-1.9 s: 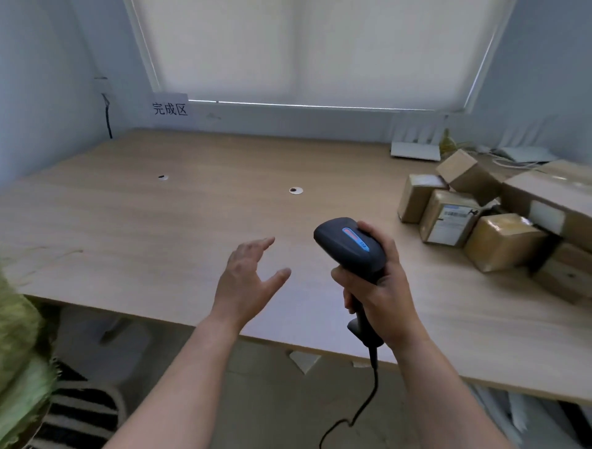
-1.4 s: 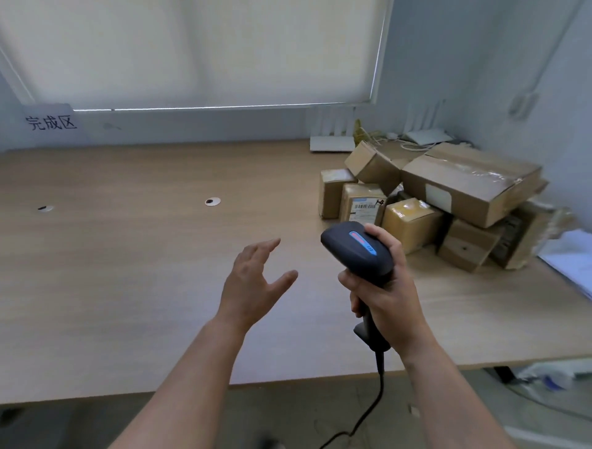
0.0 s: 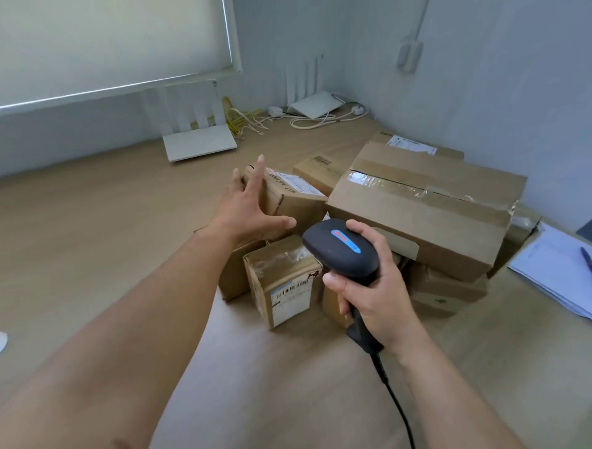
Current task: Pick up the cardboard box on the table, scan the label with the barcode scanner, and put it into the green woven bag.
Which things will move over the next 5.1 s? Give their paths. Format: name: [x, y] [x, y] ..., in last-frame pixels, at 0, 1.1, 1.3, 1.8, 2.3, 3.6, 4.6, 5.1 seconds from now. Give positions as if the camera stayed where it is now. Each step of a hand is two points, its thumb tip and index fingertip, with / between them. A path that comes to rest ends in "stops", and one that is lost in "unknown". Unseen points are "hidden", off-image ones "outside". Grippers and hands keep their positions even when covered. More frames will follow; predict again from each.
black barcode scanner: [347, 261] outside outside hidden hidden hidden hidden hidden
cardboard box with handwritten numbers: [287, 198] [171, 396] outside outside outside outside outside outside
left hand: [294, 220]/[260, 153] [183, 445]/[98, 362] outside outside unknown
right hand: [326, 278]/[343, 227] outside outside unknown

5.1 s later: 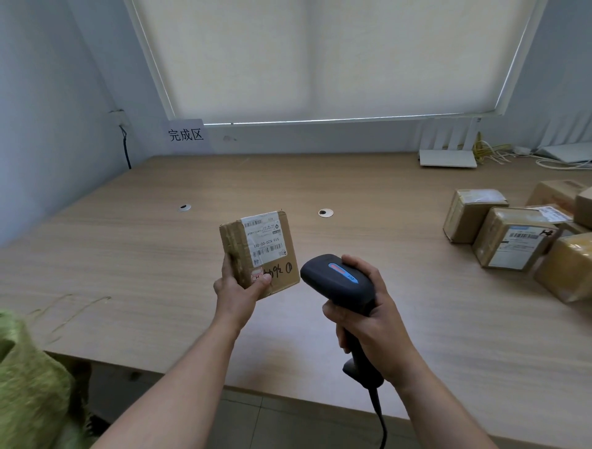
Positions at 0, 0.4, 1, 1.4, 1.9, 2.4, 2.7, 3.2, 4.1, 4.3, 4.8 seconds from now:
black barcode scanner: [345, 293] [346, 290] [268, 302] [113, 324] outside outside outside [26, 323] [440, 298] [488, 286] [529, 227]
cardboard box with handwritten numbers: [260, 254] [254, 266] [177, 296] [58, 321] outside outside outside outside hidden hidden hidden
left hand: [267, 277]/[237, 249] [264, 293]/[235, 258] [188, 340]/[129, 312] [17, 385]/outside outside outside outside outside [348, 292]/[332, 250] [391, 278]/[377, 238] [452, 226]/[443, 192]
right hand: [325, 313]/[337, 262] [327, 311]/[338, 258] [255, 329]/[253, 270] [103, 352]/[79, 295] outside outside outside [11, 352]/[9, 289] [410, 313]/[435, 257] [458, 300]/[486, 246] [501, 236]/[536, 197]

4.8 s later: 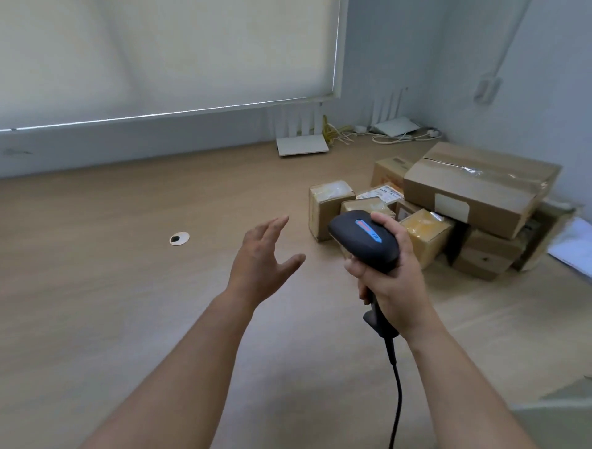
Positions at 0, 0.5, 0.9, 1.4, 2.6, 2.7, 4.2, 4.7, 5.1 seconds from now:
black barcode scanner: [369, 250] [369, 209] [365, 211] [358, 227] [250, 374] [229, 383] [209, 374] [199, 396] [195, 408]
cardboard box with white label and purple mark: [329, 207] [329, 207] [333, 205] [309, 224] [155, 394] [140, 404] [136, 394] [114, 351] [91, 355]
left hand: [302, 252]/[285, 211] [326, 208]/[318, 173] [328, 208]/[325, 184] [304, 227]/[296, 200] [145, 413]/[91, 408] [123, 428]/[67, 434] [138, 412]/[110, 365] [92, 391]/[69, 353] [53, 379]/[51, 329]
right hand: [347, 263]/[368, 215] [354, 219]/[370, 185] [351, 221]/[366, 191] [343, 237]/[357, 202] [231, 395]/[234, 339] [210, 406]/[212, 351] [191, 398]/[193, 336] [185, 426]/[181, 357] [186, 438]/[168, 378]

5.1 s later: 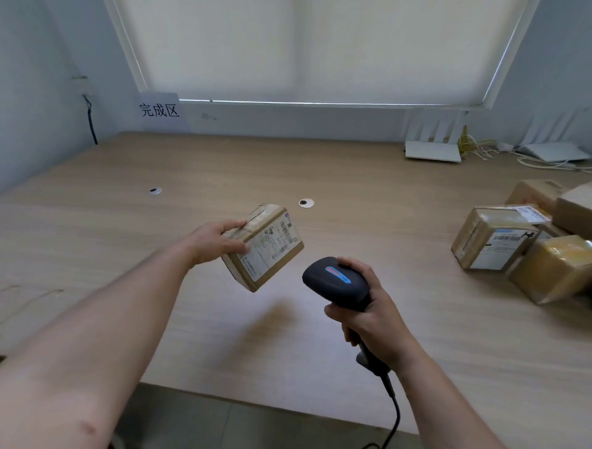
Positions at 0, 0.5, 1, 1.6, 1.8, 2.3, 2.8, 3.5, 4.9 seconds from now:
black barcode scanner: [343, 292] [352, 300] [373, 300] [391, 295] [392, 294] [394, 292] [323, 308] outside outside
cardboard box with white label and purple mark: [264, 247] [264, 249] [263, 234] [267, 241] [270, 242] [269, 245] [202, 287] outside outside
left hand: [248, 250]/[247, 222] [249, 254]/[248, 223] [261, 263]/[241, 220] [283, 277]/[247, 248] [285, 277]/[250, 246] [285, 280]/[250, 248] [225, 334]/[166, 301] outside outside
right hand: [329, 311]/[335, 263] [337, 321]/[342, 271] [353, 317]/[367, 268] [369, 319]/[381, 259] [369, 319]/[380, 259] [371, 316]/[385, 257] [305, 336]/[310, 272] outside outside

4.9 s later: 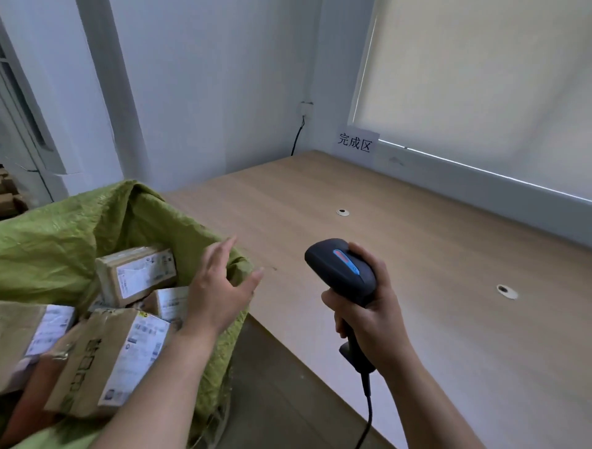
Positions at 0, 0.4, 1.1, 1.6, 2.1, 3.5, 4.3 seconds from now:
black barcode scanner: [347, 280] [590, 378] outside outside outside outside outside
left hand: [260, 267]/[236, 232] [445, 328]/[414, 275] outside outside outside outside outside
right hand: [327, 300]/[342, 248] [547, 394]/[587, 333] outside outside outside outside outside

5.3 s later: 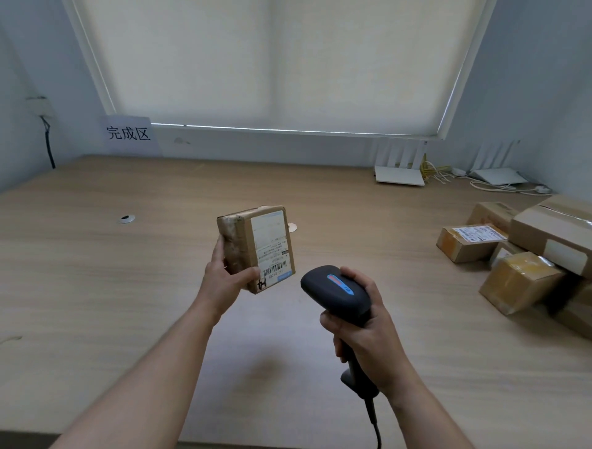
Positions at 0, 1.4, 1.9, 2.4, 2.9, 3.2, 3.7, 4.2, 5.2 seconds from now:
black barcode scanner: [342, 304] outside outside outside outside [155, 378] [433, 366] [574, 338] [528, 237]
taped cardboard box with blue-striped label: [257, 248] outside outside outside outside outside hidden hidden hidden
left hand: [257, 270]/[230, 228] outside unknown
right hand: [323, 322]/[337, 272] outside outside outside outside [135, 402]/[137, 338] [400, 382]/[428, 322] [532, 343]/[576, 299] [508, 242]/[530, 220]

